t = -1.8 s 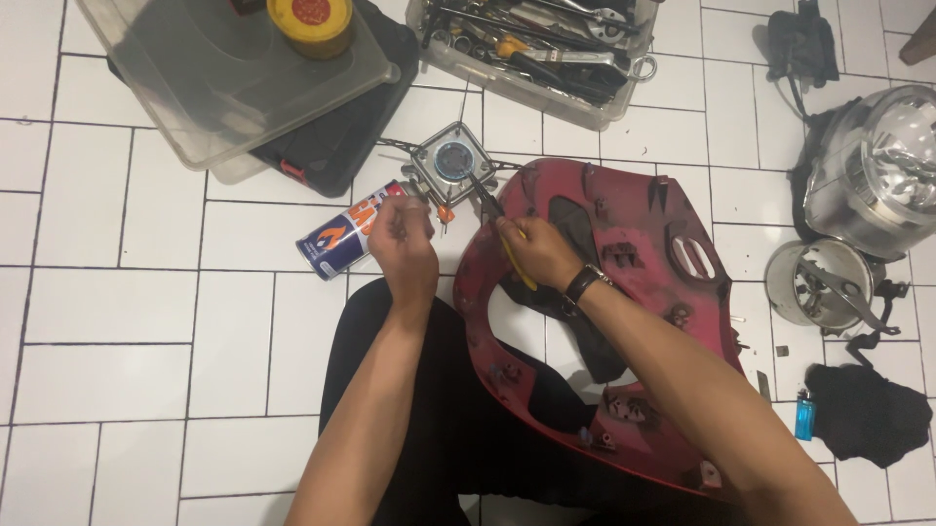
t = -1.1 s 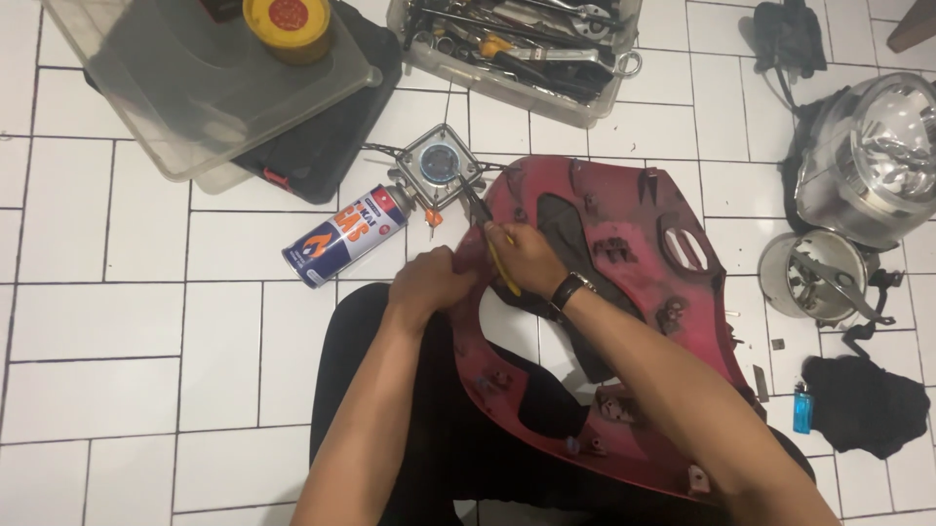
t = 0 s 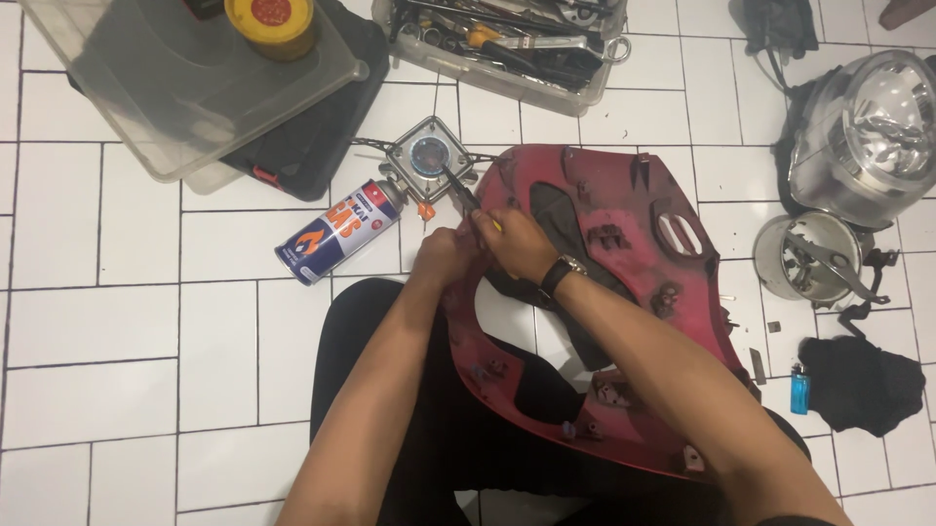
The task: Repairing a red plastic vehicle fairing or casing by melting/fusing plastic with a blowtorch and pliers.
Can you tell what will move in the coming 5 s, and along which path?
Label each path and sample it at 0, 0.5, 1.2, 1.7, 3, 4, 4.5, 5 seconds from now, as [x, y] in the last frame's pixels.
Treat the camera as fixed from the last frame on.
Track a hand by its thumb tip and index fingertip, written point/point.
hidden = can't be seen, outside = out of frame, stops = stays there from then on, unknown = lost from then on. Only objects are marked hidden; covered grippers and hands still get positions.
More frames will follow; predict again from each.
left hand: [480, 239]/[464, 245] [471, 224]/[455, 246] [468, 257]/[461, 246] [482, 250]/[459, 251] stops

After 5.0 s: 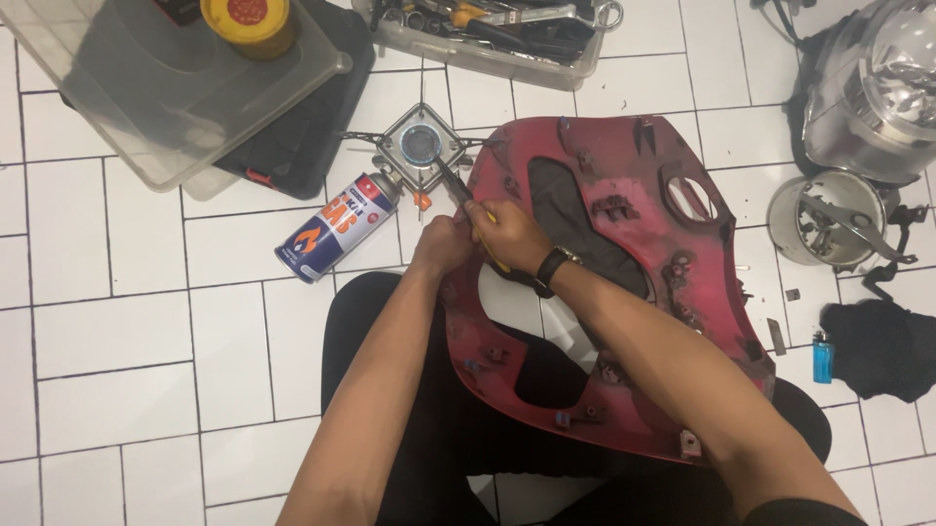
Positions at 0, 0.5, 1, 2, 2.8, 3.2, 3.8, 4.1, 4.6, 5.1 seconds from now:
red plastic fairing: [617, 240] [618, 239] [619, 238] [623, 237] [631, 241] stops
yellow-handled pliers: [468, 205] [468, 204] [467, 203] [470, 203] [681, 230] [678, 242] [672, 253] [654, 254] [647, 253] [638, 255]
left hand: [481, 231]/[461, 239] [481, 233]/[461, 239] [481, 233]/[459, 235] [482, 236]/[457, 232] [487, 253]/[474, 240] stops
right hand: [468, 205]/[476, 236] [469, 204]/[474, 232] [469, 203]/[474, 235] [469, 203]/[478, 235] [685, 235]/[687, 246] [683, 250]/[690, 254] [672, 251]/[691, 281] [661, 248]/[658, 272] [648, 244]/[639, 263] [637, 243]/[630, 266]

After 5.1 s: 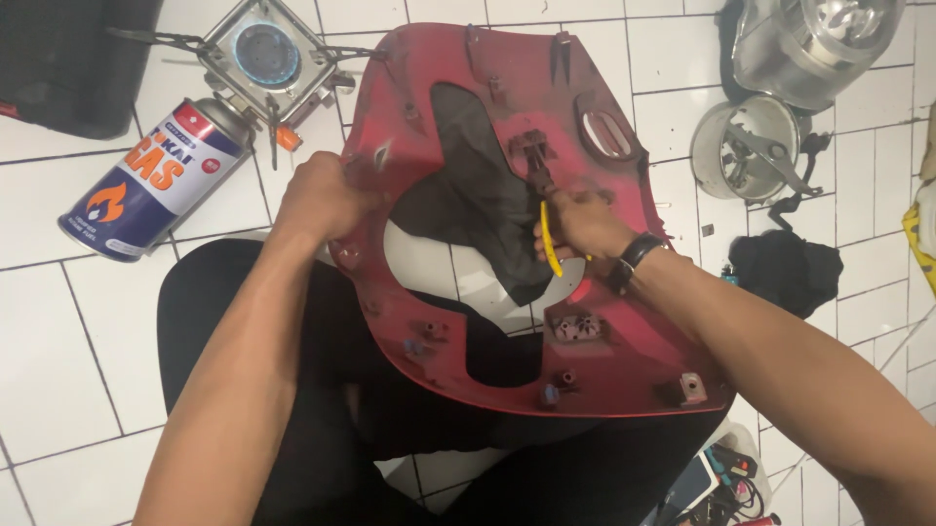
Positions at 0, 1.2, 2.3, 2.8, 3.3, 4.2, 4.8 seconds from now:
right hand: [551, 188]/[542, 213] [568, 182]/[554, 217] [561, 188]/[557, 220] [554, 189]/[556, 226] [556, 204]/[557, 238] [555, 188]/[548, 214] [559, 202]/[545, 224]

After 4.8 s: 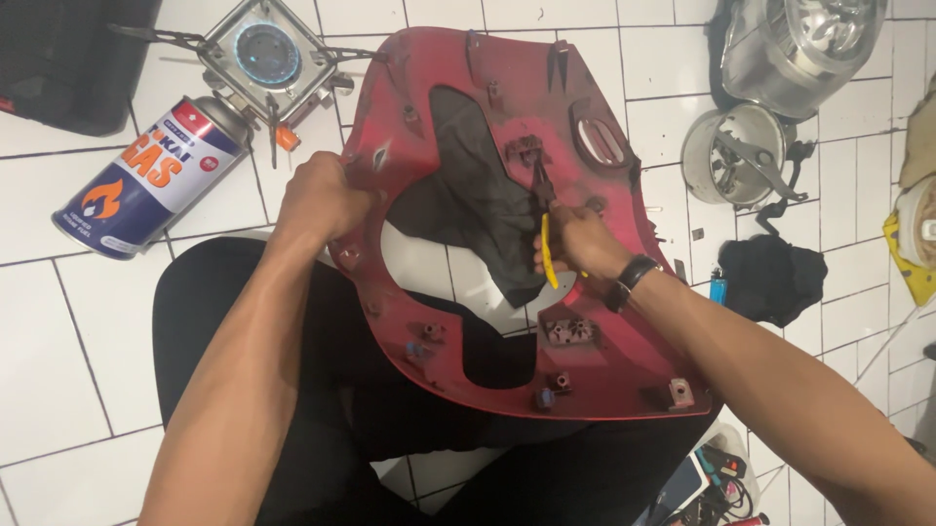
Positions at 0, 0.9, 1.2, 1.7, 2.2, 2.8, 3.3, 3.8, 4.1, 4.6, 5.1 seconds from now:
yellow-handled pliers: [550, 210] [551, 199] [551, 197] [553, 200] [562, 210] [487, 163] [393, 103] [391, 107] [387, 105] [383, 105] [378, 105]
left hand: [382, 200]/[353, 186] [383, 200]/[356, 186] [383, 200]/[354, 186] [383, 201]/[348, 184] [385, 202]/[352, 186] [384, 192]/[366, 182] [403, 193]/[381, 178] [395, 191]/[386, 182] [396, 195]/[385, 184] [396, 196]/[385, 184] [402, 186]/[385, 179]
right hand: [557, 202]/[542, 224] [556, 188]/[543, 211] [558, 186]/[540, 214] [556, 190]/[542, 219] [567, 203]/[558, 224] [496, 177]/[506, 196] [400, 129]/[412, 112] [395, 129]/[408, 104] [394, 127]/[410, 102] [387, 122]/[411, 99] [393, 117]/[409, 114]

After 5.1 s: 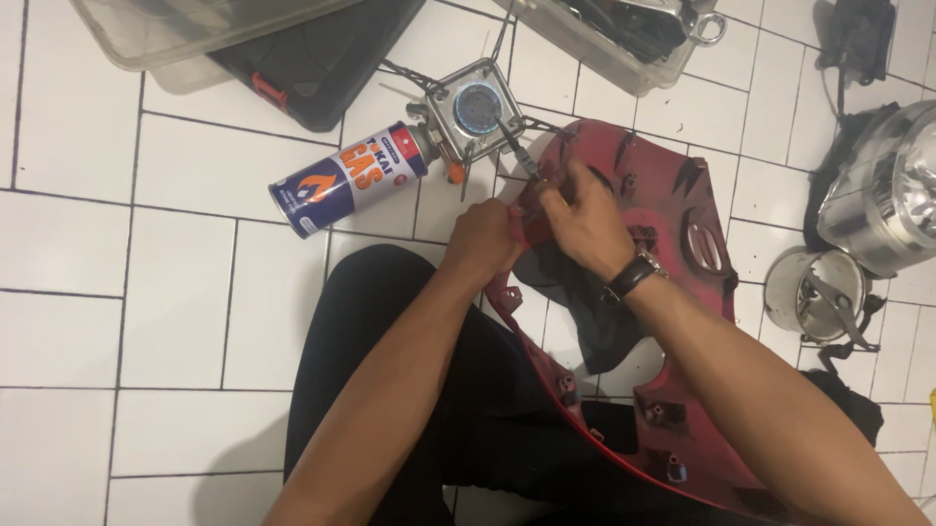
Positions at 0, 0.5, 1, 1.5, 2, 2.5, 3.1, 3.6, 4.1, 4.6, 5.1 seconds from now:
yellow-handled pliers: [534, 172] [529, 175] [526, 176] [527, 178] [526, 180] [528, 180] [529, 182] [531, 183] [556, 192] [692, 321] [679, 307]
left hand: [518, 242]/[502, 230] [518, 230]/[504, 229] [527, 239]/[508, 225] [526, 240]/[505, 232] [526, 235]/[505, 230] [521, 239]/[504, 230] [518, 239]/[506, 234] [522, 244]/[506, 233] [518, 249]/[505, 237] [533, 223]/[511, 228] [529, 227]/[502, 232]
right hand: [546, 186]/[555, 186] [543, 190]/[549, 192] [541, 188]/[545, 197] [537, 188]/[541, 202] [538, 191]/[542, 201] [538, 188]/[540, 202] [542, 189]/[537, 203] [542, 187]/[541, 203] [571, 196]/[568, 212] [705, 327]/[700, 334] [685, 310]/[686, 323]

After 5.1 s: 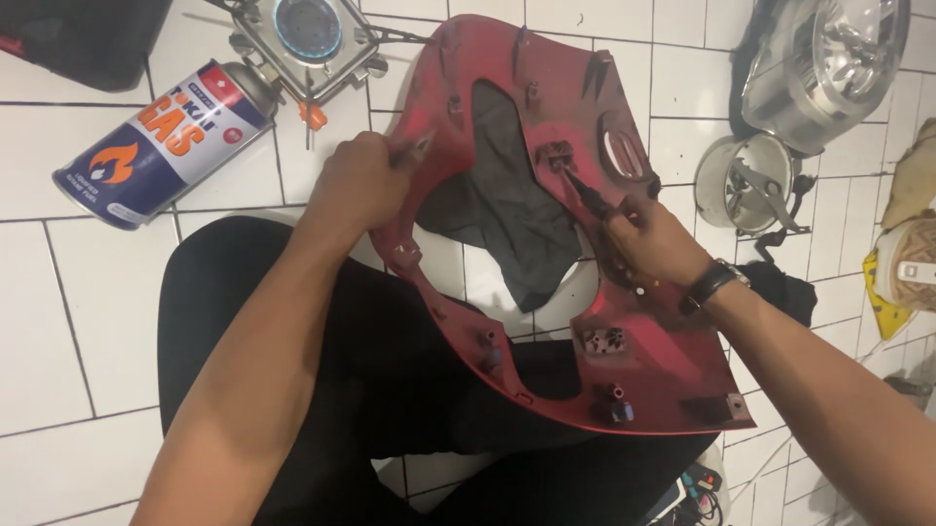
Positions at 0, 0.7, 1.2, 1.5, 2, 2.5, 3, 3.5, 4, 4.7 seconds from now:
yellow-handled pliers: [607, 216] [579, 206] [575, 200] [576, 196] [571, 200] [568, 201] [580, 205] [580, 207] [576, 206] [675, 236]
left hand: [420, 153]/[394, 164] [419, 152]/[387, 166] [415, 149]/[384, 167] [414, 150]/[381, 166] [413, 149]/[383, 165] [413, 149]/[380, 161] [409, 150]/[370, 166] [406, 150]/[373, 160] [403, 151]/[366, 168] [393, 142]/[351, 152]
right hand: [613, 219]/[616, 232] [591, 199]/[579, 208] [588, 193]/[572, 205] [588, 192]/[568, 204] [581, 200]/[560, 212] [575, 197]/[564, 209] [582, 210]/[591, 200] [585, 209]/[589, 209] [579, 215]/[583, 203] [694, 242]/[680, 247]

